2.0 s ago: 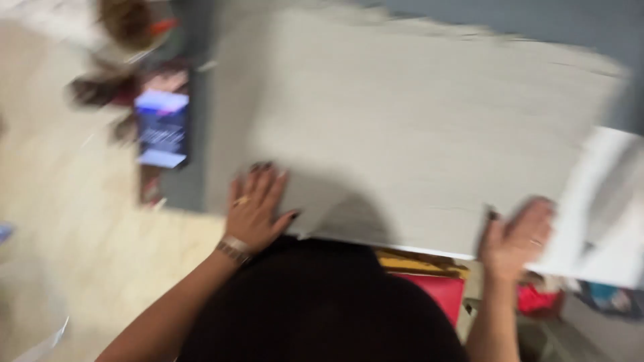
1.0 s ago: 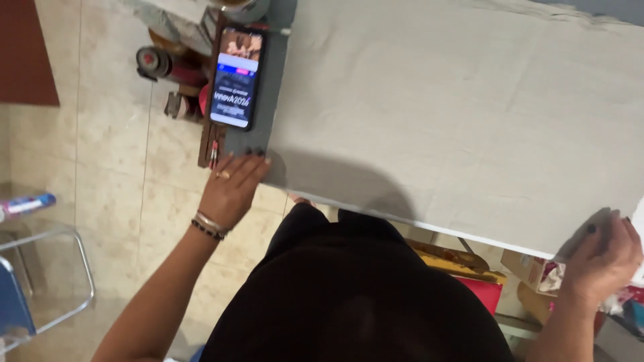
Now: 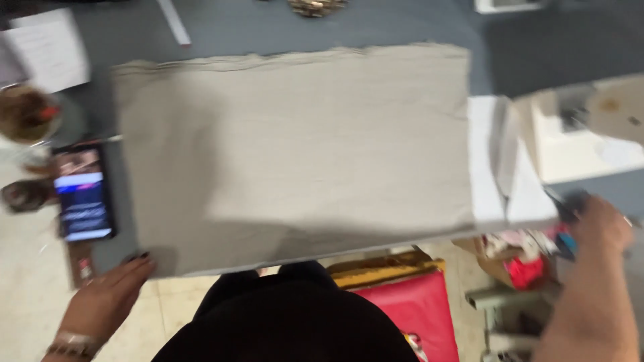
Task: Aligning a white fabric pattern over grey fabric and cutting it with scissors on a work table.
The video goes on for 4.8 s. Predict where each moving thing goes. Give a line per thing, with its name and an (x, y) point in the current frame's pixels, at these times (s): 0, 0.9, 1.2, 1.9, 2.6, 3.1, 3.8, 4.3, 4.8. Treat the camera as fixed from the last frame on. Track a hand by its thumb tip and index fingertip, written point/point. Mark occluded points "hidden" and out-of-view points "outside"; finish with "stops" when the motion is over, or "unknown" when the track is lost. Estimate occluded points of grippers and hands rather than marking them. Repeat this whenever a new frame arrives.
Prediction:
metal scissors: (565, 204) (274, 353) outside outside (105, 308) (105, 304) outside (59, 357) (71, 349)
left hand: (134, 288)/(149, 266) (126, 287)/(147, 273) (116, 289)/(137, 282) (111, 287)/(136, 284) (133, 276)/(146, 278) (141, 277)/(143, 280) (37, 328)/(56, 335) (129, 279)/(141, 283) (141, 273)/(151, 278)
right hand: (571, 224)/(581, 212) outside outside outside (91, 317)/(71, 304) (82, 316)/(67, 303) outside (25, 361)/(31, 359) (33, 354)/(33, 349)

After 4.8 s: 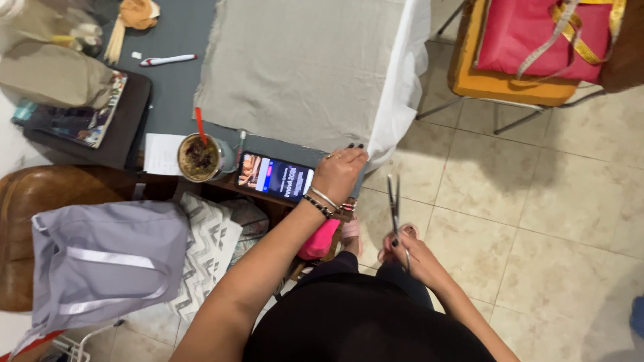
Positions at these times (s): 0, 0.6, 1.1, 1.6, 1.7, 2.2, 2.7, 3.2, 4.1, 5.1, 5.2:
metal scissors: (395, 221) (373, 200) (373, 200) (367, 189) (367, 189) (369, 192) (369, 195) (368, 191) stops
left hand: (359, 164)/(367, 156) (359, 165)/(363, 152) (366, 152)/(366, 154) (371, 155)/(371, 156) (372, 154)/(371, 156) (373, 157)/(373, 156) (373, 145)/(377, 139) (375, 133)/(384, 106) stops
right hand: (383, 240)/(383, 253) (370, 211)/(360, 226) (367, 213)/(358, 226) (357, 204)/(352, 224) (357, 204)/(352, 225) (359, 203)/(352, 226) (363, 206)/(353, 223) (362, 205)/(352, 219) (366, 201)/(358, 221) (365, 205)/(358, 226) (365, 205)/(358, 226)

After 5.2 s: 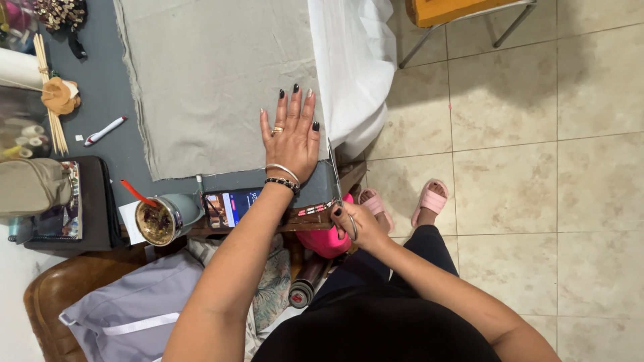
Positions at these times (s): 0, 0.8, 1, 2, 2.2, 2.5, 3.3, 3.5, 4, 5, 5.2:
metal scissors: (336, 185) (343, 186) (346, 189) (340, 179) (337, 175) (338, 177) (339, 176) (338, 179) (337, 168) stops
left hand: (316, 127)/(313, 94) (316, 127)/(313, 95) (316, 127)/(314, 94) (317, 125)/(313, 94) (317, 125)/(314, 93) (316, 125)/(313, 93) (324, 156)/(324, 129) (320, 146)/(323, 138) (326, 150)/(326, 146) (323, 121)/(324, 89) (323, 121)/(324, 89)
right hand: (334, 205)/(337, 228) (341, 205)/(344, 229) (354, 207)/(355, 235) (342, 196)/(338, 222) (337, 192)/(334, 219) (333, 194)/(335, 219) (336, 198)/(339, 217) (337, 198)/(337, 222) (332, 183)/(326, 212) (338, 184)/(336, 211) (337, 186)/(338, 212)

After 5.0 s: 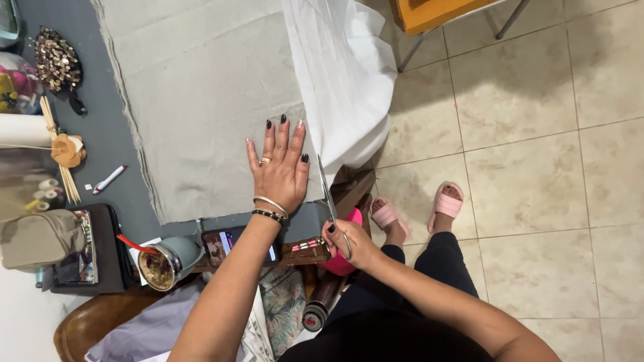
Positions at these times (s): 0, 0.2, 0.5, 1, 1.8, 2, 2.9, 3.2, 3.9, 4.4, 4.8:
metal scissors: (329, 203) (329, 204) (327, 194) (326, 192) (321, 177) (319, 167) (316, 148) (316, 146) (312, 129) (309, 120) (310, 116)
right hand: (326, 221)/(328, 246) (326, 222)/(331, 246) (324, 209)/(327, 236) (323, 208)/(331, 233) (321, 193)/(322, 221) (319, 179)/(322, 209) (315, 160)/(322, 189) (315, 160)/(321, 188) (312, 141)/(314, 173) (310, 133)/(313, 165) (311, 127)/(316, 161)

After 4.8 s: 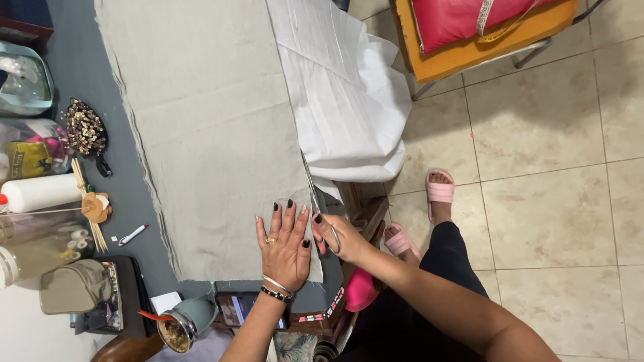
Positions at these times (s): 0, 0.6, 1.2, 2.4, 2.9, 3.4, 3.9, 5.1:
metal scissors: (314, 199) (313, 197) (309, 186) (303, 151) (304, 147) (300, 143) (299, 129) (293, 111)
left hand: (307, 241)/(307, 210) (283, 127)/(282, 97) (284, 123)/(279, 92) (285, 124)/(281, 93) (284, 126)/(279, 94) (285, 124)/(280, 93) (285, 124)/(280, 92) (263, 29)/outside
right hand: (315, 213)/(320, 241) (313, 210)/(317, 237) (310, 200)/(314, 229) (303, 164)/(307, 194) (302, 160)/(307, 189) (300, 151)/(303, 181) (301, 138)/(302, 173) (292, 119)/(297, 149)

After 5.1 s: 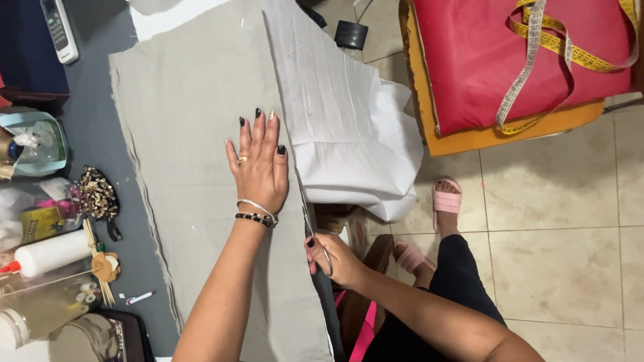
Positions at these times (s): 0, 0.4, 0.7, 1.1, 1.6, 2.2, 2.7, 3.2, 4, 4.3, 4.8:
metal scissors: (308, 223) (304, 214) (304, 203) (300, 187) (298, 171) (296, 154) (296, 158) (291, 137) (287, 112) (281, 104) (283, 97)
left hand: (281, 149)/(275, 117) (280, 149)/(274, 116) (281, 149)/(274, 115) (283, 148)/(275, 115) (283, 148)/(275, 116) (269, 124)/(261, 96) (258, 62)/(250, 28) (261, 61)/(251, 28) (260, 64)/(249, 25) (260, 59)/(250, 25) (263, 63)/(253, 30)
right hand: (307, 237)/(310, 262) (304, 232)/(306, 260) (305, 217)/(305, 245) (300, 202)/(302, 229) (296, 185)/(301, 213) (293, 171)/(301, 196) (295, 171)/(304, 197) (291, 148)/(294, 179) (287, 127)/(293, 158) (281, 111)/(290, 148) (279, 105)/(289, 137)

